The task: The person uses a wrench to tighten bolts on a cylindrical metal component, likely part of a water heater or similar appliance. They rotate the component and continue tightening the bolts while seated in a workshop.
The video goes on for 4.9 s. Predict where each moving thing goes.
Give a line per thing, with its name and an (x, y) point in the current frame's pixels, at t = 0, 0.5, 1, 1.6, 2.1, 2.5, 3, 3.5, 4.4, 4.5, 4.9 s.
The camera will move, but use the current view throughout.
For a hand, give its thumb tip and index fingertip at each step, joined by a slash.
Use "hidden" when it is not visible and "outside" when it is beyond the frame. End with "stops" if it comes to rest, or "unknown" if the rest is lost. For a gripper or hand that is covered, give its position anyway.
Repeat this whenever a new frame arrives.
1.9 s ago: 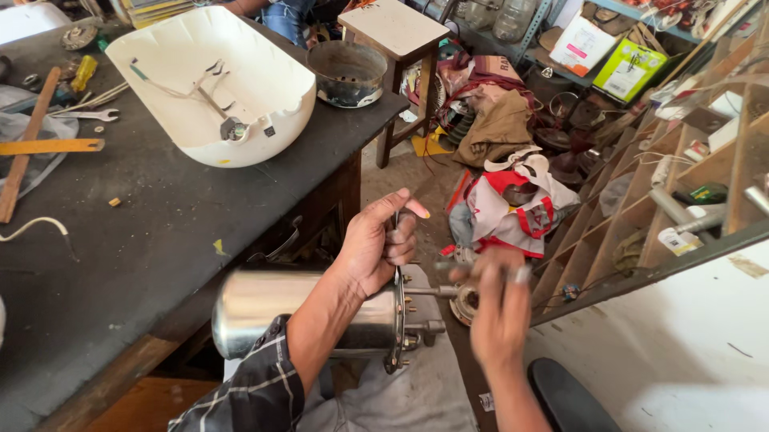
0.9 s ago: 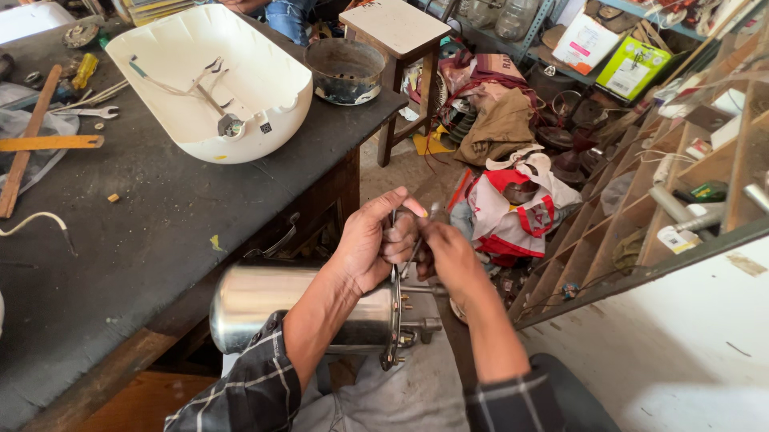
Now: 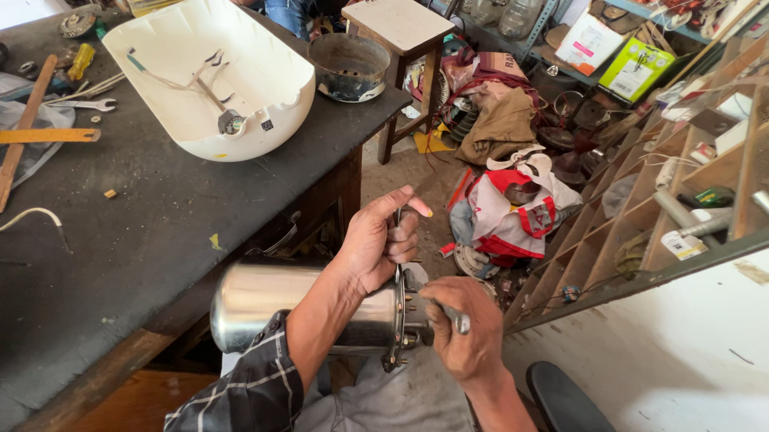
silver combination wrench: (441, 307) (431, 252) (442, 321) (427, 326) (434, 252) (457, 265) (422, 247) (440, 265) (473, 287) (460, 306) (442, 320)
right hand: (426, 300)/(431, 291) (451, 212)/(435, 222) (433, 323)/(436, 307) (415, 335)/(423, 328) (447, 253)/(439, 254) (466, 258)/(451, 265) (428, 230)/(426, 251) (457, 253)/(453, 254) (489, 294)/(488, 291) (476, 318)/(484, 314) (432, 346)/(453, 335)

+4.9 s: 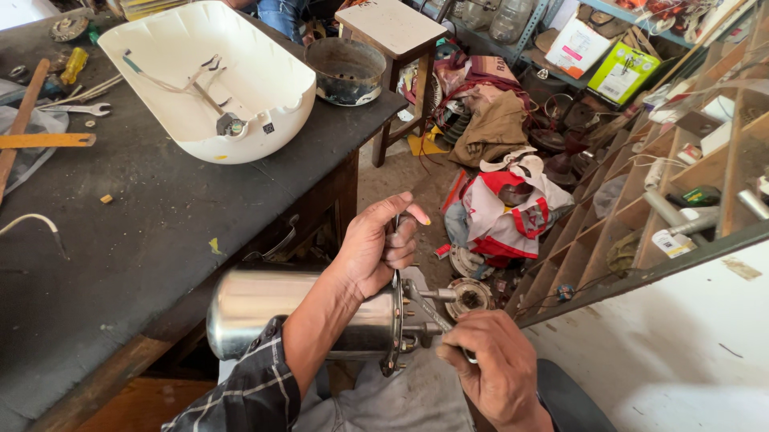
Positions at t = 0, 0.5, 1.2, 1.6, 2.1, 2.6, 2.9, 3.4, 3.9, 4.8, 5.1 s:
silver combination wrench: (441, 320) (437, 333) (431, 339) (446, 260) (463, 250) (437, 331) (429, 339) (448, 337) (435, 251) (433, 332) (427, 323)
right hand: (431, 346)/(452, 335) (425, 360)/(448, 349) (412, 365)/(433, 354) (465, 235)/(458, 244) (509, 238)/(489, 242) (434, 372)/(446, 354) (422, 376)/(437, 364) (441, 335)/(445, 335) (451, 226)/(441, 238) (426, 351)/(434, 347) (417, 324)/(424, 322)

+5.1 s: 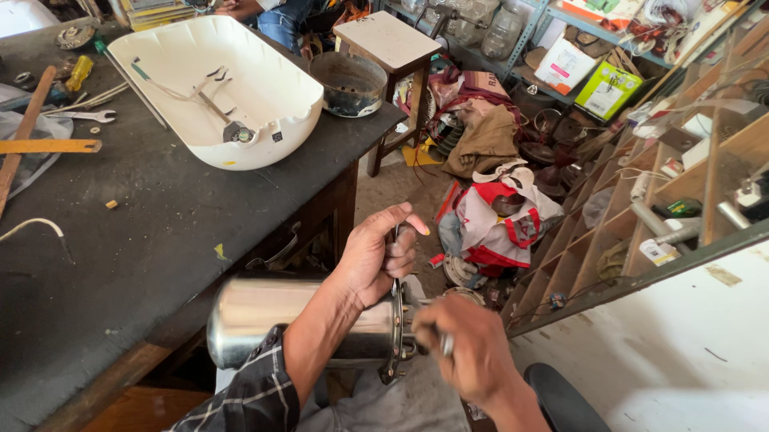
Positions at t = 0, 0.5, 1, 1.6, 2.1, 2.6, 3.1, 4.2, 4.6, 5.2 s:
silver combination wrench: (431, 326) (431, 255) (440, 327) (434, 312) (431, 275) (474, 296) (433, 324) (455, 282) (445, 304) (428, 327)
slim dark steel wrench: (395, 257) (394, 254) (397, 256) (396, 259) (396, 263) (392, 257) (394, 259) (366, 240) (371, 244) (377, 243)
left hand: (404, 208)/(417, 229) (402, 205)/(420, 215) (403, 204)/(419, 226) (402, 206)/(420, 229) (405, 210)/(423, 231) (398, 204)/(414, 228) (400, 205)/(415, 228) (352, 190)/(377, 195) (359, 201)/(382, 214) (374, 199)/(391, 214)
right hand: (422, 328)/(428, 326) (447, 231)/(437, 248) (439, 343)/(442, 334) (430, 311)/(433, 309) (432, 260)/(427, 275) (479, 281)/(466, 287) (423, 330)/(428, 315) (469, 276)/(457, 283) (454, 299)/(444, 298) (430, 323)/(424, 321)

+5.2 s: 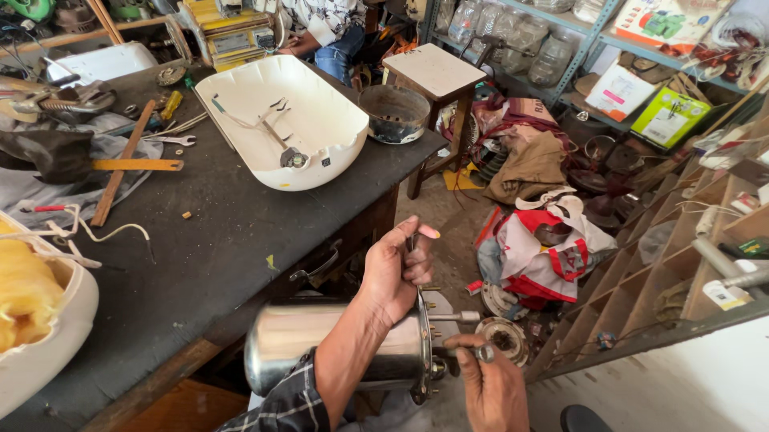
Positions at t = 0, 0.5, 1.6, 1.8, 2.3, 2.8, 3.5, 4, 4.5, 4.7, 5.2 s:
silver combination wrench: (460, 352) (483, 337) (454, 347) (455, 349) (457, 357) (459, 358) (464, 354) (483, 353) (458, 398) (458, 394) (460, 388)
slim dark steel wrench: (412, 263) (416, 262) (419, 263) (420, 264) (420, 265) (421, 267) (424, 277) (420, 278) (402, 266) (407, 278) (425, 298)
left hand: (412, 221)/(427, 237) (414, 220)/(428, 242) (417, 222)/(430, 241) (416, 224)/(430, 241) (414, 222)/(431, 248) (418, 225)/(433, 254) (425, 228)/(438, 260) (423, 224)/(442, 247) (391, 213)/(415, 219) (392, 230)/(421, 235) (422, 242)/(452, 259)
right hand: (462, 347)/(456, 345) (495, 340)/(485, 332) (458, 367)/(460, 348) (455, 367)/(459, 345) (456, 356)/(450, 338) (458, 351)/(445, 331) (463, 348)/(451, 332) (483, 341)/(471, 330) (459, 397)/(450, 369) (459, 384)/(445, 362) (457, 375)/(447, 355)

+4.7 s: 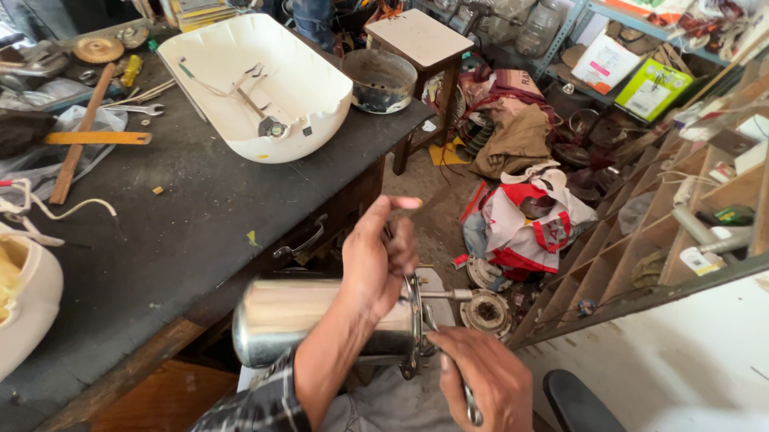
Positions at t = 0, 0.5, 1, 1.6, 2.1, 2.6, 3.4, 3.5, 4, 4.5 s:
silver combination wrench: (449, 362) (451, 356) (462, 348) (464, 278) (500, 260) (453, 342) (445, 342) (446, 343) (459, 314) (510, 334)
slim dark steel wrench: (398, 251) (416, 270) (427, 288) (435, 277) (419, 255) (418, 250) (421, 257) stops
left hand: (382, 201)/(412, 207) (413, 213)/(444, 231) (433, 230)/(463, 263) (435, 230)/(461, 250) (419, 207)/(440, 236) (418, 200)/(439, 228) (423, 205)/(440, 237) (424, 208)/(441, 238) (425, 213)/(445, 246) (427, 211)/(449, 241)
right hand: (450, 353)/(437, 332) (449, 344)/(439, 326) (452, 324)/(449, 316) (459, 267)/(459, 259) (515, 248)/(501, 256) (437, 349)/(447, 337) (433, 376)/(446, 344) (434, 374)/(443, 343) (453, 313)/(453, 301) (509, 331)/(502, 324)

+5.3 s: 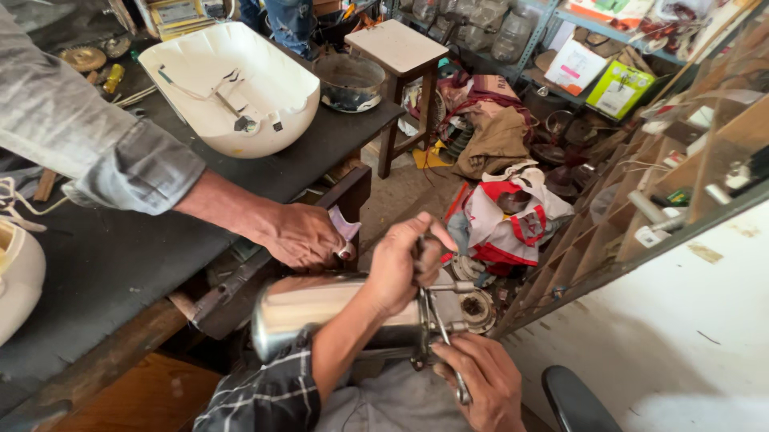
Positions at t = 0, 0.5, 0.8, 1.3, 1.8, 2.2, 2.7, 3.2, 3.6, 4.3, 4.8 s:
cylindrical stainless steel tank: (351, 319) (409, 310) (415, 304) (422, 309) (409, 293) stops
silver combination wrench: (447, 346) (495, 357) (499, 347) (506, 345) (518, 344) (495, 341) (504, 296) (509, 308) stops
slim dark steel wrench: (418, 265) (484, 272) (490, 266) (491, 268) (455, 251) (446, 247) (449, 248) (461, 263) (470, 276) (478, 297) (460, 318)
left hand: (422, 216)/(448, 246) (494, 230)/(507, 262) (499, 235)/(497, 259) (492, 229)/(489, 260) (443, 205)/(459, 227) (429, 204)/(450, 222) (433, 203)/(454, 223) (455, 220)/(471, 242) (479, 237)/(490, 257) (487, 287)/(497, 294) (460, 321)/(472, 308)
right hand: (436, 361)/(441, 341) (490, 353)/(492, 338) (495, 349)/(498, 331) (503, 350)/(505, 330) (512, 342)/(514, 328) (489, 342)/(490, 324) (496, 290)/(494, 285) (500, 304)/(514, 291) stops

